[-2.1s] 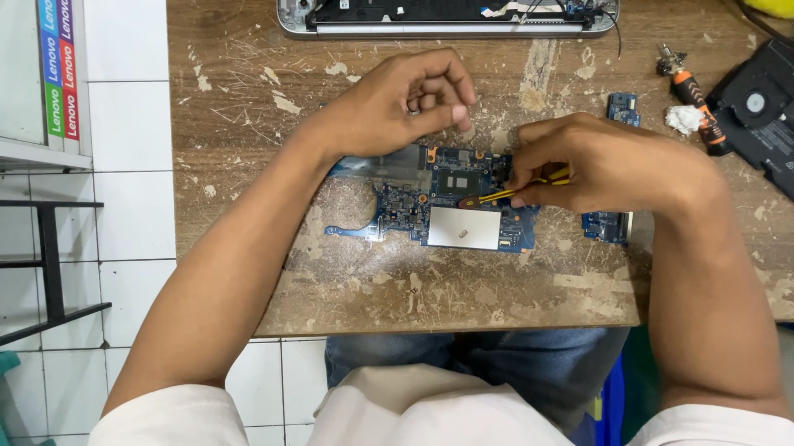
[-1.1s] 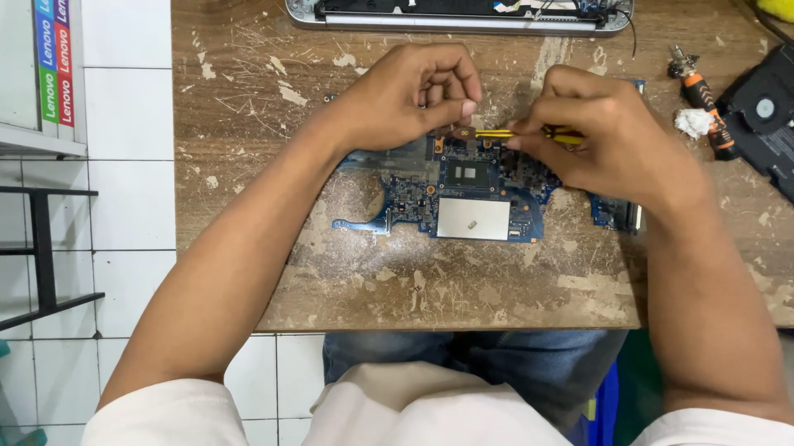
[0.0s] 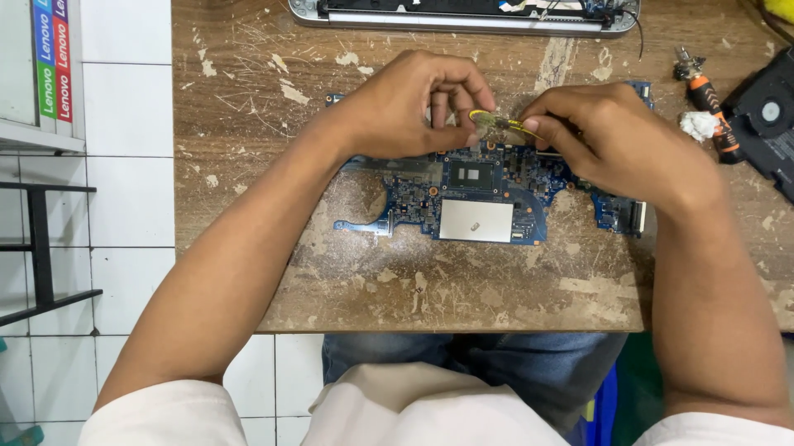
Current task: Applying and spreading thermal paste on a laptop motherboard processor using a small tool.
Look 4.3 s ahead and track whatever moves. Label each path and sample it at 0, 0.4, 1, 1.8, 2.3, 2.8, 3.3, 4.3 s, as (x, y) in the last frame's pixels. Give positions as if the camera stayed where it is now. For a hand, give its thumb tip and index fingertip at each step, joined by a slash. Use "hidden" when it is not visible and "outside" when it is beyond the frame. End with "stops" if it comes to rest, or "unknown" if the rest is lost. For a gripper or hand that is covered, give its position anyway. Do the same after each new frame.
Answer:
yellow and black tweezers with small brown pad: (521, 128) (526, 127) (525, 134) (527, 131) (516, 150) (532, 152) (519, 153) (515, 153)
left hand: (472, 144)/(488, 114) (475, 92)/(494, 100) (482, 135)/(485, 118) (479, 95)/(480, 101) (484, 97)/(459, 119) (481, 110)/(463, 127) (487, 123)/(467, 131) (485, 125)/(483, 124)
right hand: (534, 123)/(529, 128) (536, 121)/(530, 126) (536, 127)/(526, 130) (530, 138)/(528, 139) (508, 163)/(521, 159) (525, 167)/(557, 169) (512, 168)/(537, 168) (506, 168)/(515, 164)

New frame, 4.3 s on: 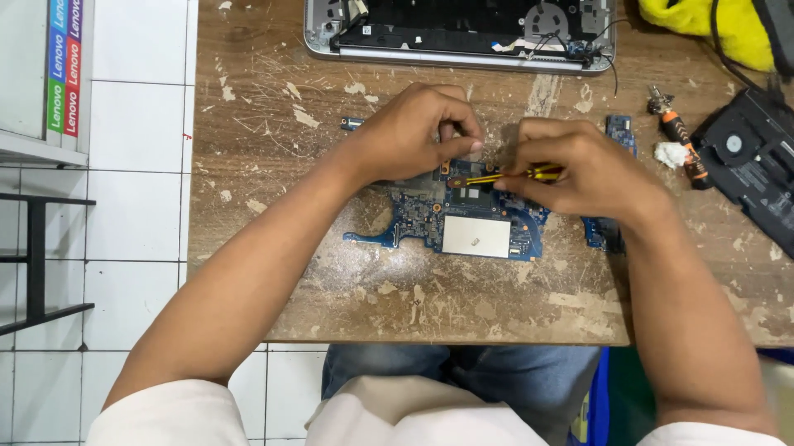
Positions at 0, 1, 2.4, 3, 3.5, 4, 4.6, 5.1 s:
yellow and black tweezers with small brown pad: (506, 176) (494, 188) (496, 189) (496, 173) (505, 171) (526, 172) (544, 190) (494, 195)
left hand: (479, 150)/(478, 149) (468, 165)/(469, 160) (468, 166)/(468, 164) (466, 163)/(468, 163) (472, 166)/(465, 166) stops
right hand: (498, 189)/(506, 186) (495, 199)/(505, 198) (497, 198)/(506, 199) (497, 181)/(509, 180) (499, 179)/(513, 181) (523, 187)/(541, 184) (541, 200)/(563, 200) (494, 200)/(510, 200)

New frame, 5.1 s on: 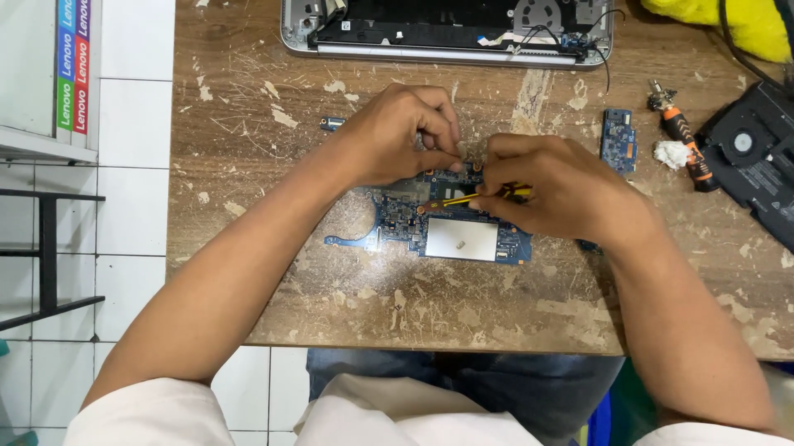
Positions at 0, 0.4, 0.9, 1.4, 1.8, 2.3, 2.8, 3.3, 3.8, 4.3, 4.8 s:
yellow and black tweezers with small brown pad: (479, 197) (470, 181) (483, 192) (533, 188) (507, 191) (490, 182) (489, 178) (489, 183) (504, 192) (507, 192) (516, 171)
right hand: (478, 202)/(495, 203) (465, 189)/(476, 188) (479, 200)/(494, 202) (531, 199)/(549, 194) (506, 202)/(519, 199) (488, 193)/(499, 192) (488, 189)/(496, 189) (486, 193)/(497, 194) (501, 204)/(512, 201) (505, 207)/(520, 204) (510, 184)/(534, 179)

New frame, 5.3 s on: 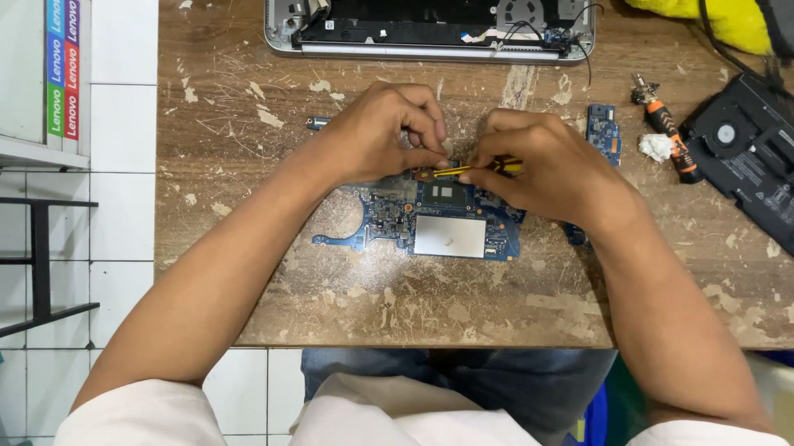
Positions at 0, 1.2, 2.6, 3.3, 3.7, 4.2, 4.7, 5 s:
yellow and black tweezers with small brown pad: (470, 168) (511, 195) (458, 194) (474, 174) (513, 177) (518, 195) (481, 196) (457, 189)
right hand: (468, 178)/(473, 176) (514, 205)/(527, 203) (456, 204)/(465, 203) (472, 188)/(482, 183) (511, 191)/(531, 191) (515, 208)/(540, 208) (480, 206)/(495, 205) (453, 199)/(458, 193)

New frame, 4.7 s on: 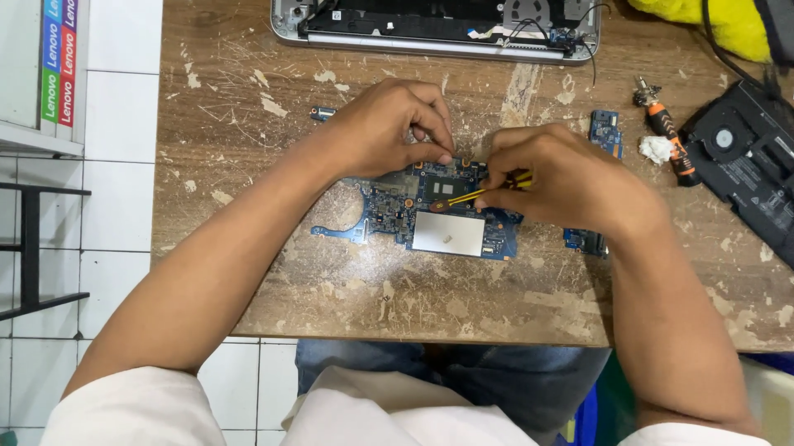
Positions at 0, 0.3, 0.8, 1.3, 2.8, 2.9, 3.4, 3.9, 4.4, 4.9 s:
yellow and black tweezers with small brown pad: (484, 192) (460, 185) (481, 167) (477, 191) (470, 171) (473, 172) (510, 178) (502, 187) (464, 184) (486, 190)
right hand: (482, 203)/(497, 201) (456, 195)/(461, 188) (470, 172)/(497, 169) (463, 201)/(495, 196) (461, 178)/(483, 176) (462, 179)/(490, 180) (497, 185)/(549, 179) (497, 197)/(539, 185) (455, 190)/(475, 184) (475, 198)/(509, 193)

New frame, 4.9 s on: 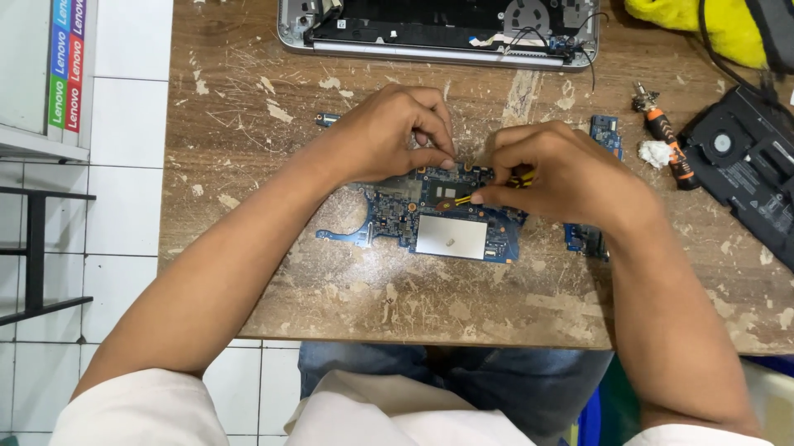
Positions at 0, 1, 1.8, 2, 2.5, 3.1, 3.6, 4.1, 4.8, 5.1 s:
yellow and black tweezers with small brown pad: (488, 193) (451, 189) (471, 167) (470, 175) (486, 183) (514, 179) (496, 173) (494, 172) (497, 164) (506, 148)
right hand: (477, 201)/(511, 196) (440, 192)/(462, 181) (458, 167)/(491, 163) (453, 177)/(483, 170) (475, 193)/(519, 191) (499, 189)/(529, 181) (486, 174)/(513, 166) (485, 172)/(513, 163) (485, 169)/(507, 161) (487, 149)/(534, 141)

